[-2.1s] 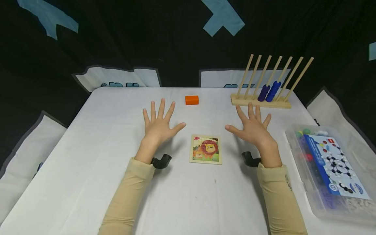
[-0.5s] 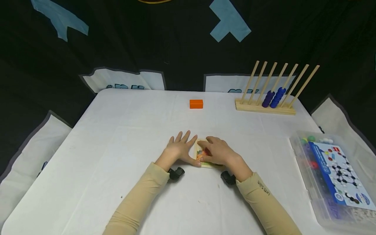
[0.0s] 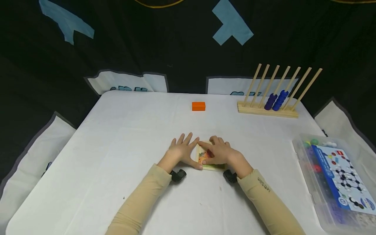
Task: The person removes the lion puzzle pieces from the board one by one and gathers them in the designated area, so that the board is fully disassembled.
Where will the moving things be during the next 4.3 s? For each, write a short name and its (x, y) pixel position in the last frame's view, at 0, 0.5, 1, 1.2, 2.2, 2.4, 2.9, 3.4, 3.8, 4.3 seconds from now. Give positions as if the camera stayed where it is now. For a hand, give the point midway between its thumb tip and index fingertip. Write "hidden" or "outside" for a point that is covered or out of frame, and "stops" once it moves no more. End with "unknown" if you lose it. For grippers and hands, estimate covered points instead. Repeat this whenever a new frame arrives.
cream puzzle piece with pink patch: (203, 146) (203, 146) (203, 146) (203, 146) (204, 142) (204, 142) (204, 143) (205, 144) (213, 143) (234, 138)
right hand: (195, 151) (198, 152) (199, 149) (199, 150) (199, 149) (198, 148) (198, 146) (199, 145) (207, 144) (228, 137)

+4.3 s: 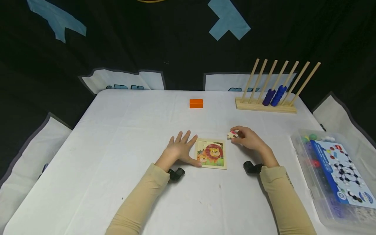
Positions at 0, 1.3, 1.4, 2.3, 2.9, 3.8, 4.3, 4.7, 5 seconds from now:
cream puzzle piece with red mane: (211, 145) (211, 145) (211, 145) (211, 144) (211, 143) (217, 137) (242, 134) (248, 135) (246, 134)
right hand: (226, 135) (202, 148) (203, 148) (205, 147) (205, 146) (211, 138) (236, 134) (241, 136) (236, 135)

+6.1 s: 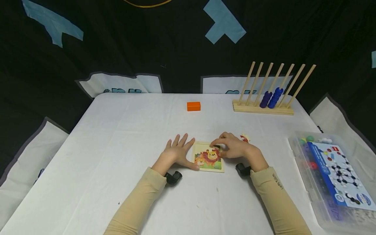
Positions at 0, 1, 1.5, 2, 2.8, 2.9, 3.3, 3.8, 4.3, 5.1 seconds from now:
puzzle piece with dark corner: (217, 148) (218, 144) (254, 132) (259, 137) stops
right hand: (210, 150) (212, 145) (245, 133) (249, 138) (232, 133) (224, 135) (196, 151) (192, 153) (192, 155) (194, 152)

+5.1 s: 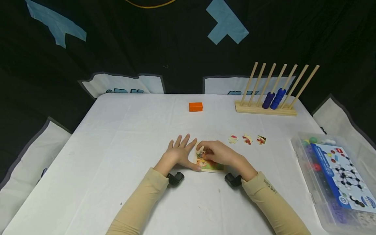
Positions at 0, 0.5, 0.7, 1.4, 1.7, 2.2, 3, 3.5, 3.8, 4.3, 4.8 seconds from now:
green and orange puzzle piece: (201, 155) (228, 151) (233, 153) hidden hidden hidden hidden (235, 154) stops
red lion face puzzle piece: (210, 157) (210, 157) (210, 157) (210, 157) (210, 157) (210, 156) (211, 153) (244, 144) (249, 149) (250, 155) hidden
right hand: (196, 152) (223, 146) (228, 149) (212, 146) (204, 154) (204, 158) (205, 155) (237, 146) (243, 151) (243, 154) (216, 152)

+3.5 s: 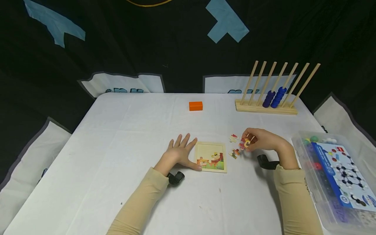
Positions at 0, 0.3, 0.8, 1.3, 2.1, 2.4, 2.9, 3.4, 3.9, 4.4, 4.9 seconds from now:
red lion face puzzle piece: (244, 144) (250, 149) (250, 154) hidden hidden hidden hidden hidden hidden (249, 154) (249, 154)
yellow and red puzzle piece: (219, 157) (219, 157) (219, 157) (219, 157) (218, 157) (218, 156) (218, 156) (218, 155) (218, 155) (251, 145) (259, 150)
right hand: (238, 145) (244, 150) (244, 153) (216, 151) (217, 158) (218, 157) (219, 158) (215, 156) (216, 155) (248, 146) unknown

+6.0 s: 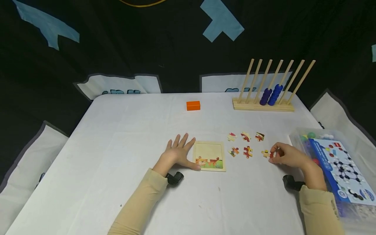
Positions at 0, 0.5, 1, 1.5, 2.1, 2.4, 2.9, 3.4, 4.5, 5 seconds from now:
orange lion cub puzzle piece: (200, 162) (200, 162) (200, 162) (200, 162) (200, 162) (200, 162) (200, 162) (200, 162) (238, 171) (237, 175)
right hand: (264, 156) (264, 155) (233, 148) (199, 161) (199, 164) (199, 165) (198, 163) (196, 163) (234, 172) (233, 175)

